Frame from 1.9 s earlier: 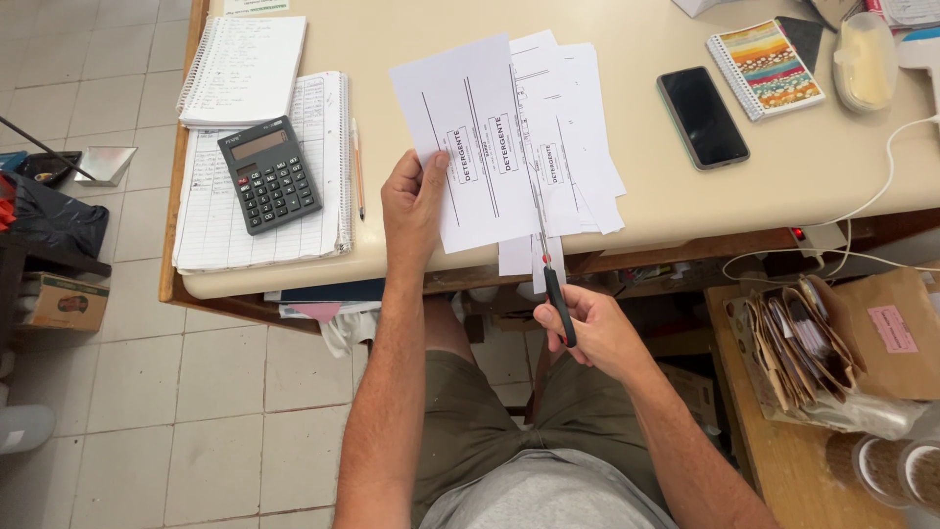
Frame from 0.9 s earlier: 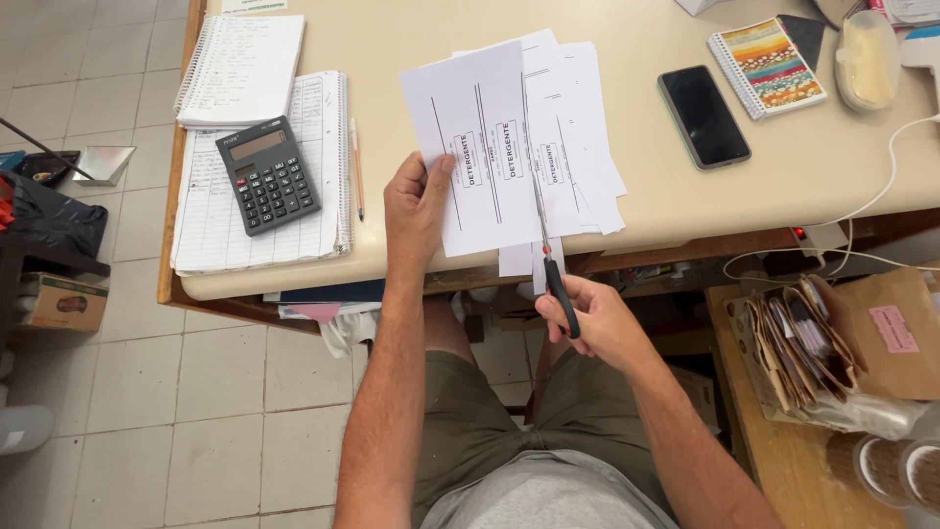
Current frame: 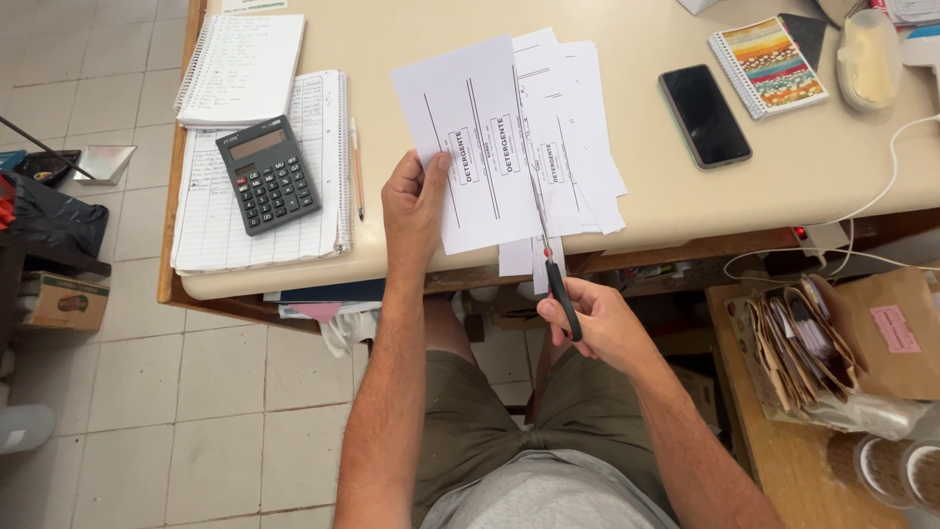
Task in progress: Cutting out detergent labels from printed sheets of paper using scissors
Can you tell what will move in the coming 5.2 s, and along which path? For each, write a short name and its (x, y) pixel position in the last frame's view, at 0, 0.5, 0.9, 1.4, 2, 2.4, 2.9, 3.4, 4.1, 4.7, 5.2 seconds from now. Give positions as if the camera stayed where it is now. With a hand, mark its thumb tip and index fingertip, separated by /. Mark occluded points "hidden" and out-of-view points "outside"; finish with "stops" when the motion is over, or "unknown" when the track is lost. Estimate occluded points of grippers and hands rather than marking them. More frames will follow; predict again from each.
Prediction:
black-handled scissors: (549, 259) (550, 258) (549, 256) (548, 247) (544, 246) (547, 238) (546, 233) (548, 223) (549, 210) (548, 203) (548, 198)
printed detergent label sheet: (468, 144) (468, 143) (468, 142) (473, 147) (472, 146) (480, 151) (478, 148) (480, 152) (485, 157) stops
left hand: (438, 155)/(446, 166) (438, 154)/(446, 166) (438, 154)/(446, 166) (440, 157)/(446, 171) (441, 157)/(446, 172) (445, 160)/(450, 177) (447, 158)/(452, 171) (452, 158)/(459, 167) (459, 160)/(465, 166) (459, 163)/(464, 172) (463, 163)/(466, 174)
right hand: (537, 305)/(550, 319) (537, 303)/(553, 320) (534, 300)/(548, 316) (530, 289)/(542, 303) (526, 285)/(539, 302) (526, 277)/(538, 292) (526, 272)/(538, 289) (524, 261)/(539, 276) (525, 256)/(544, 272) (531, 256)/(545, 266) (530, 253)/(539, 262)

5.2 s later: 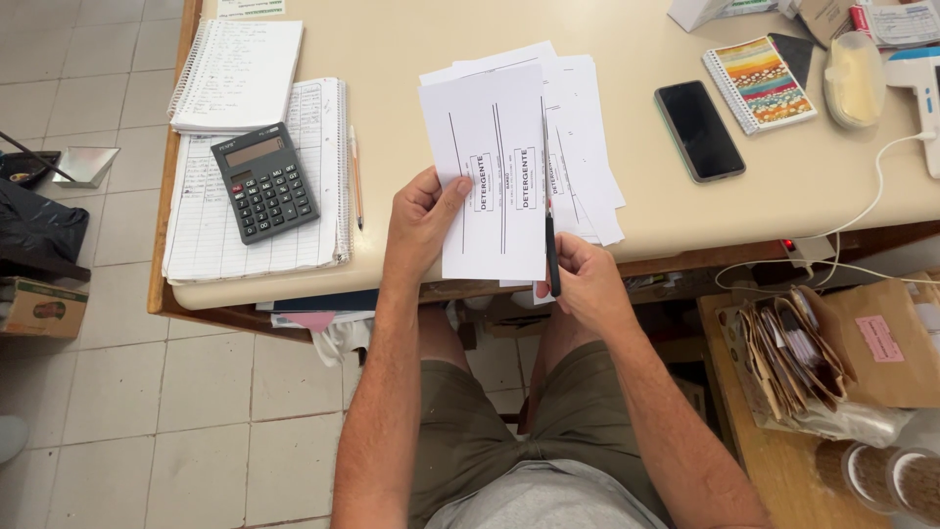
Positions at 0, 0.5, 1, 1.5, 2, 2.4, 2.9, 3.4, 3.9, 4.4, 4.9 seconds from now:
black-handled scissors: (549, 210) (550, 203) (552, 194) (553, 187) (552, 176) (587, 201) (529, 314) (520, 294) (519, 289) stops
printed detergent label sheet: (488, 172) (489, 175) (492, 179) (493, 179) (495, 178) (460, 152) (478, 160) stops
left hand: (466, 174)/(468, 185) (469, 176)/(471, 186) (473, 179)/(473, 189) (474, 180)/(474, 191) (472, 175)/(474, 187) (439, 167)/(444, 177) (447, 172)/(447, 187) stops
right hand: (531, 264)/(540, 273) (529, 250)/(540, 264) (535, 240)/(546, 256) (532, 234)/(545, 253) (536, 223)/(546, 242) (554, 241)/(570, 264) (521, 362)/(526, 364) (509, 337)/(515, 345) (509, 330)/(515, 339) stops

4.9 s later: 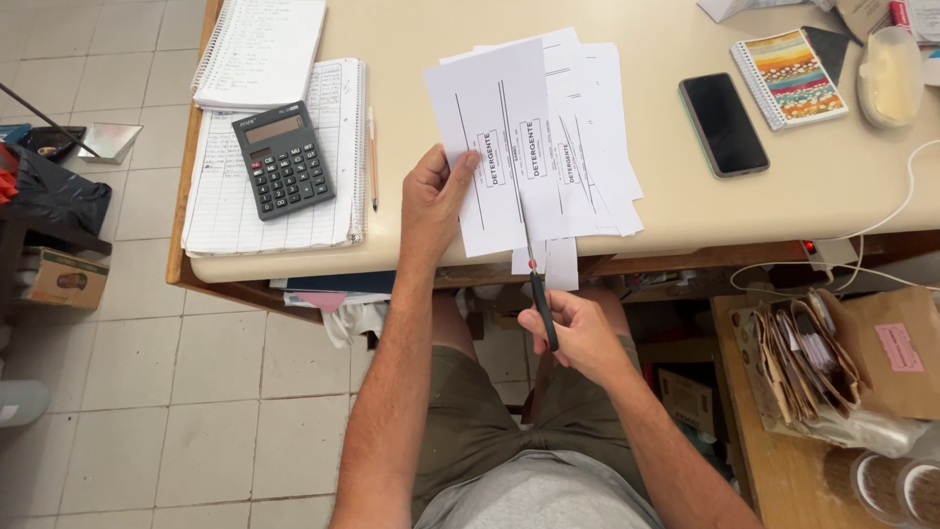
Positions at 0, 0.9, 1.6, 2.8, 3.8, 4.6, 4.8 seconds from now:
black-handled scissors: (533, 270) (530, 257) (530, 246) (546, 261) (548, 268) (552, 259) (554, 257)
printed detergent label sheet: (501, 148) (504, 152) (503, 155) (524, 178) (528, 186) (530, 195) (531, 194)
detergent label paper strip: hidden (539, 148) (540, 149) (571, 173) (577, 180) (583, 187) (585, 186)
left hand: (468, 155)/(470, 171) (473, 154)/(471, 174) (477, 155)/(475, 175) (480, 138)/(479, 170) (481, 149)/(482, 181) (491, 153)/(492, 187) (493, 155)/(494, 188)
right hand: (520, 314)/(530, 325) (514, 297)/(527, 313) (513, 287)/(526, 304) (522, 302)/(531, 310) (521, 304)/(534, 315) (524, 303)/(536, 300) (524, 300)/(536, 300)

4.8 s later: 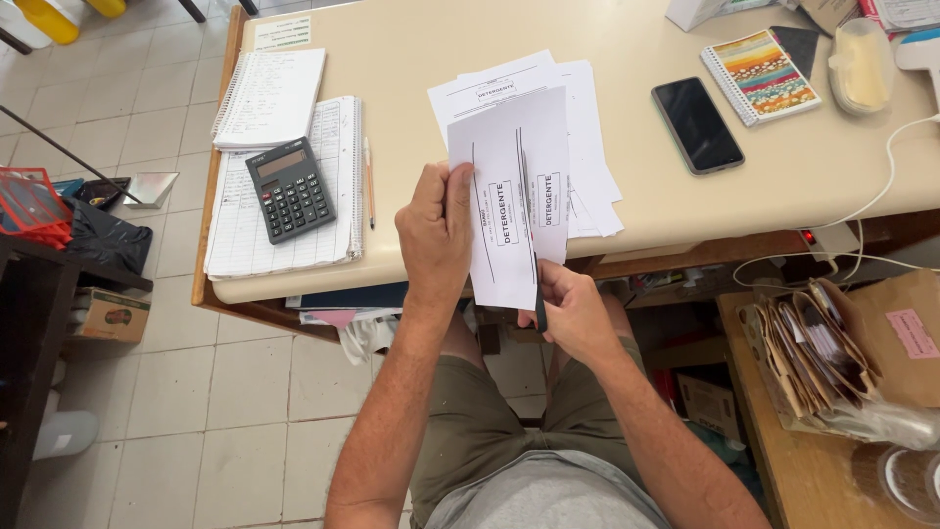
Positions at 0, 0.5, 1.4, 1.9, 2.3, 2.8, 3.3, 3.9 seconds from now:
black-handled scissors: (535, 260) (536, 249) (531, 217) (524, 199) (515, 177) (529, 162) (527, 299) (528, 302)
printed detergent label sheet: (502, 203) (503, 207) (499, 204) (493, 190) (484, 177) (459, 167) (445, 161) (465, 174)
detergent label paper strip: (548, 191) (551, 179) (549, 176) (539, 166) (530, 159) (511, 184) stops
left hand: (463, 170)/(469, 200) (469, 168)/(474, 198) (472, 160)/(477, 192) (465, 147)/(472, 180) (455, 135)/(465, 165) (422, 131)/(435, 164) (413, 123)/(417, 161) (432, 134)/(433, 170)
right hand: (509, 302)/(521, 302) (510, 291)/(521, 295) (505, 251)/(517, 266) (506, 238)/(515, 253) (504, 218)/(508, 232) (502, 199)/(517, 223) (515, 346)/(528, 354) (515, 351)/(529, 358)

